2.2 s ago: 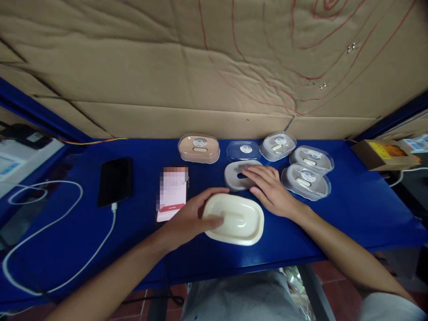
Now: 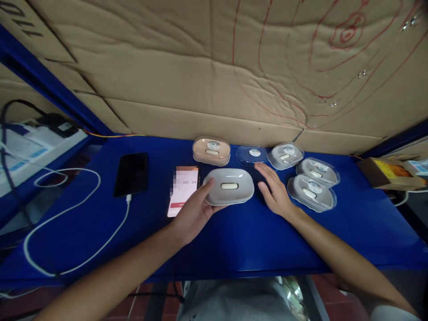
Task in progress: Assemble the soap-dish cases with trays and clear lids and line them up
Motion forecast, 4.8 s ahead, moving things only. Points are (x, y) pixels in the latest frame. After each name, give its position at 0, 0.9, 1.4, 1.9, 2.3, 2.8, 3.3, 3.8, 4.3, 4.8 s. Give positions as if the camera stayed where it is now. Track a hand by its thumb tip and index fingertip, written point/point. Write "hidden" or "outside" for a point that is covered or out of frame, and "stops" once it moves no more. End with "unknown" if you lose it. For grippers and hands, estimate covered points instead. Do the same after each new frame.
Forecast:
grey slotted soap tray: (229, 186) (236, 201) (235, 199) (233, 201) (232, 202) (234, 202) (238, 197) (245, 163) (247, 158) (247, 158)
cream soap-dish base: (229, 189) (236, 203) (235, 201) (234, 202) (232, 203) (234, 204) (239, 199) (245, 165) (247, 161) (247, 161)
clear lid with sticker: (252, 155) (258, 176) (240, 197) (241, 199) (242, 202) (242, 203) (240, 195) (245, 160) (247, 156) (247, 156)
grey slotted soap tray: (312, 193) (312, 193) (312, 193) (312, 193) (312, 193) (312, 193) (312, 193) (312, 193) (305, 189) (259, 215)
cream soap-dish base: (310, 195) (310, 195) (310, 195) (310, 195) (310, 195) (310, 195) (310, 195) (310, 195) (306, 192) (259, 218)
clear lid with sticker: (313, 191) (313, 191) (313, 191) (313, 191) (313, 191) (313, 191) (313, 191) (313, 191) (306, 186) (260, 212)
left hand: (216, 178)/(222, 174) (223, 183)/(234, 184) (225, 188)/(238, 185) (223, 188)/(240, 186) (223, 188)/(242, 188) (223, 188)/(242, 187) (222, 185)/(236, 184) (225, 188)/(240, 193) (235, 202)/(242, 208) (244, 234)/(242, 192)
right hand: (256, 187)/(252, 166) (255, 190)/(256, 168) (239, 223)/(240, 188) (241, 222)/(244, 196) (242, 228)/(242, 201) (242, 231)/(239, 204) (242, 222)/(240, 190) (244, 181)/(239, 157) (300, 197)/(302, 173) (262, 239)/(252, 214)

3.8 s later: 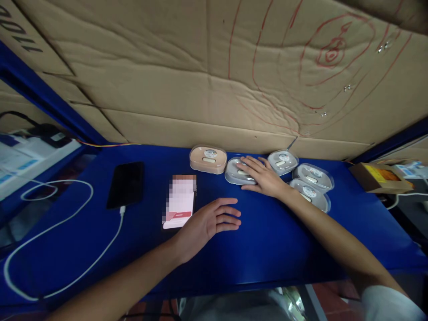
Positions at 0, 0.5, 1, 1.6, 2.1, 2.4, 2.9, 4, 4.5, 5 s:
grey slotted soap tray: (242, 171) (245, 160) stops
cream soap-dish base: (242, 174) (245, 162) stops
clear lid with sticker: (242, 169) (246, 157) stops
grey slotted soap tray: (312, 197) (300, 195) (257, 223) (249, 217) (250, 219) (248, 213) (251, 205) (248, 200) (246, 215) (244, 209)
cream soap-dish base: (310, 200) (301, 198) (257, 226) (249, 221) (250, 223) (243, 234) (235, 244) (241, 226) (215, 183) (232, 193)
clear lid with sticker: (312, 194) (301, 193) (258, 220) (245, 194) (249, 184) (253, 181) stops
left hand: (223, 197)/(238, 201) (233, 211)/(240, 217) (243, 244)/(240, 200) (239, 239)/(232, 192) (236, 238)/(240, 212) (240, 242)/(238, 200) (213, 266)/(233, 212) (227, 226)/(234, 220) (201, 175)/(208, 167) (219, 195)/(238, 198)
right hand: (242, 188)/(236, 164) (297, 203)/(298, 180) (261, 248)/(250, 222) (246, 206)/(239, 188) (250, 214)/(241, 194) (254, 239)/(247, 217) (255, 228)/(246, 208) (250, 251)/(248, 205) (252, 237)/(242, 222) (246, 231)/(236, 220)

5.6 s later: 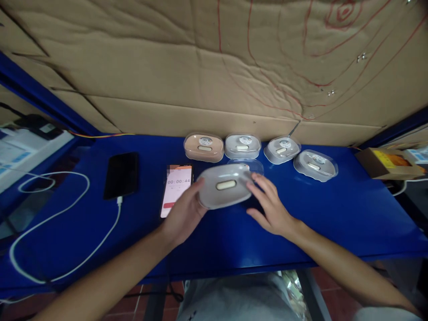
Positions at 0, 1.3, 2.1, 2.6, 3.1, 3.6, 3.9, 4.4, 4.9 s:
grey slotted soap tray: (225, 186) (235, 199) (236, 193) (234, 196) (236, 182) (234, 171) stops
cream soap-dish base: (225, 186) (236, 199) (236, 195) (234, 197) (236, 184) (234, 173) stops
clear lid with sticker: (250, 167) (238, 189) (238, 190) (235, 193) (236, 179) (234, 168) stops
grey slotted soap tray: (315, 166) (315, 166) (315, 166) (315, 166) (315, 166) (315, 166) (314, 174) (250, 215) (244, 224)
cream soap-dish base: (314, 168) (314, 168) (314, 168) (314, 168) (314, 168) (314, 168) (314, 176) (250, 217) (243, 225)
clear lid with sticker: (316, 163) (316, 163) (316, 163) (316, 163) (316, 163) (316, 163) (316, 171) (251, 212) (267, 197)
left hand: (204, 177)/(213, 174) (216, 182)/(233, 188) (213, 183)/(232, 182) (219, 189)/(229, 184) (219, 187)/(212, 168) (218, 194)/(221, 185) (226, 200)/(230, 201) (241, 240)/(240, 192) (232, 251)/(241, 192)
right hand: (246, 209)/(244, 184) (255, 201)/(251, 183) (248, 211)/(244, 192) (247, 210)/(236, 199) (245, 195)/(237, 176) (275, 173)/(279, 149) (313, 185)/(320, 164) (251, 241)/(247, 202) (267, 220)/(259, 189)

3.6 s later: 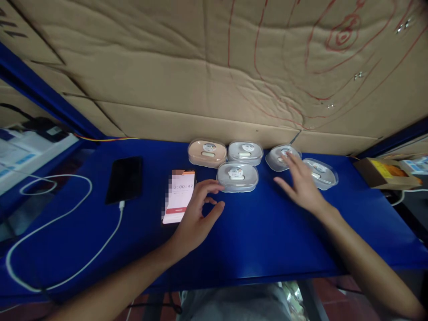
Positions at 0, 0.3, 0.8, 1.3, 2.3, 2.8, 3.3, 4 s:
grey slotted soap tray: (321, 175) (315, 182) (255, 223) (248, 231) (249, 221) (266, 203) (267, 206) (277, 208)
cream soap-dish base: (318, 177) (315, 184) (255, 225) (247, 233) (242, 238) (241, 241) (243, 236) (240, 233)
clear lid with sticker: (321, 171) (316, 179) (255, 220) (271, 205) (284, 184) stops
left hand: (222, 201)/(225, 192) (229, 207)/(233, 207) (243, 248)/(242, 199) (234, 259)/(244, 199) (244, 251)/(241, 200) (234, 271)/(243, 222) (236, 242)/(247, 215) (237, 219)/(241, 217)
right hand: (277, 180)/(281, 157) (314, 193)/(321, 172) (253, 249)/(250, 210) (269, 228)/(262, 196) (257, 250)/(247, 222) (271, 223)/(264, 206) (252, 252)/(242, 226) (276, 229)/(271, 211)

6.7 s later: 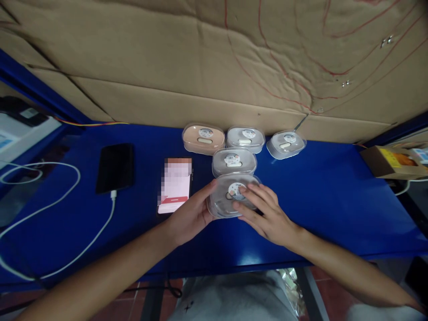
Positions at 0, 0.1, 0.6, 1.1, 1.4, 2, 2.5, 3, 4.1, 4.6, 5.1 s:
grey slotted soap tray: (235, 197) (235, 197) (235, 196) (232, 193) (233, 194) (235, 197) (260, 192) (274, 177) (272, 176) (283, 150) (285, 149)
cream soap-dish base: (235, 199) (235, 199) (235, 198) (233, 194) (234, 195) (236, 197) (260, 195) (273, 178) (272, 178) (282, 152) (284, 151)
clear lid with sticker: (237, 194) (237, 195) (236, 194) (235, 191) (237, 192) (238, 201) (261, 189) (275, 174) (273, 173) (285, 147) (286, 146)
grey slotted soap tray: (286, 145) (286, 145) (286, 145) (286, 145) (286, 145) (286, 145) (286, 145) (287, 146) (253, 221) (251, 217) (247, 208)
cream soap-dish base: (286, 147) (286, 147) (286, 147) (286, 147) (286, 147) (286, 147) (286, 147) (286, 148) (253, 224) (251, 220) (247, 213)
clear lid with sticker: (288, 143) (288, 143) (288, 143) (288, 143) (288, 143) (288, 143) (288, 143) (288, 142) (253, 218) (251, 215) (248, 205)
left hand: (220, 181)/(231, 185) (220, 181)/(232, 184) (219, 180)/(232, 183) (214, 174)/(235, 181) (216, 177)/(234, 181) (234, 214)/(233, 183) (229, 198)/(230, 186) (230, 199)/(233, 201) (238, 241)/(250, 209) (233, 235)/(247, 204) (237, 229)/(243, 195)
right hand: (245, 214)/(232, 206) (247, 213)/(231, 207) (249, 214)/(231, 210) (247, 213)/(239, 196) (247, 215)/(238, 201) (245, 219)/(251, 184) (267, 210)/(263, 172) (290, 171)/(285, 148) (278, 200)/(273, 180) (280, 169)/(278, 148) (263, 222)/(252, 184)

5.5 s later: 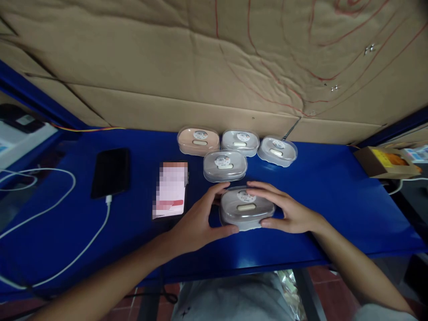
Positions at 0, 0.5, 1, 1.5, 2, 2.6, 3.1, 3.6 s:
grey slotted soap tray: (246, 210) (245, 213) (241, 207) (262, 201) (258, 191) (261, 202) (261, 199) (239, 211)
cream soap-dish base: (246, 216) (245, 217) (229, 226) (234, 229) (240, 220) (215, 189) (220, 189) (220, 193)
clear lid with sticker: (247, 202) (268, 174) (265, 171) stops
left hand: (237, 230)/(228, 184) (235, 237)/(235, 193) (236, 231)/(231, 189) (222, 255)/(241, 206) (223, 258)/(229, 188) (203, 190)/(208, 167) (200, 175)/(218, 170) (229, 224)/(232, 191)
right hand: (260, 227)/(247, 192) (270, 190)/(267, 169) (247, 236)/(239, 211) (265, 225)/(264, 207) (263, 233)/(259, 207) (259, 230)/(252, 200) (264, 226)/(254, 211) (245, 235)/(233, 221)

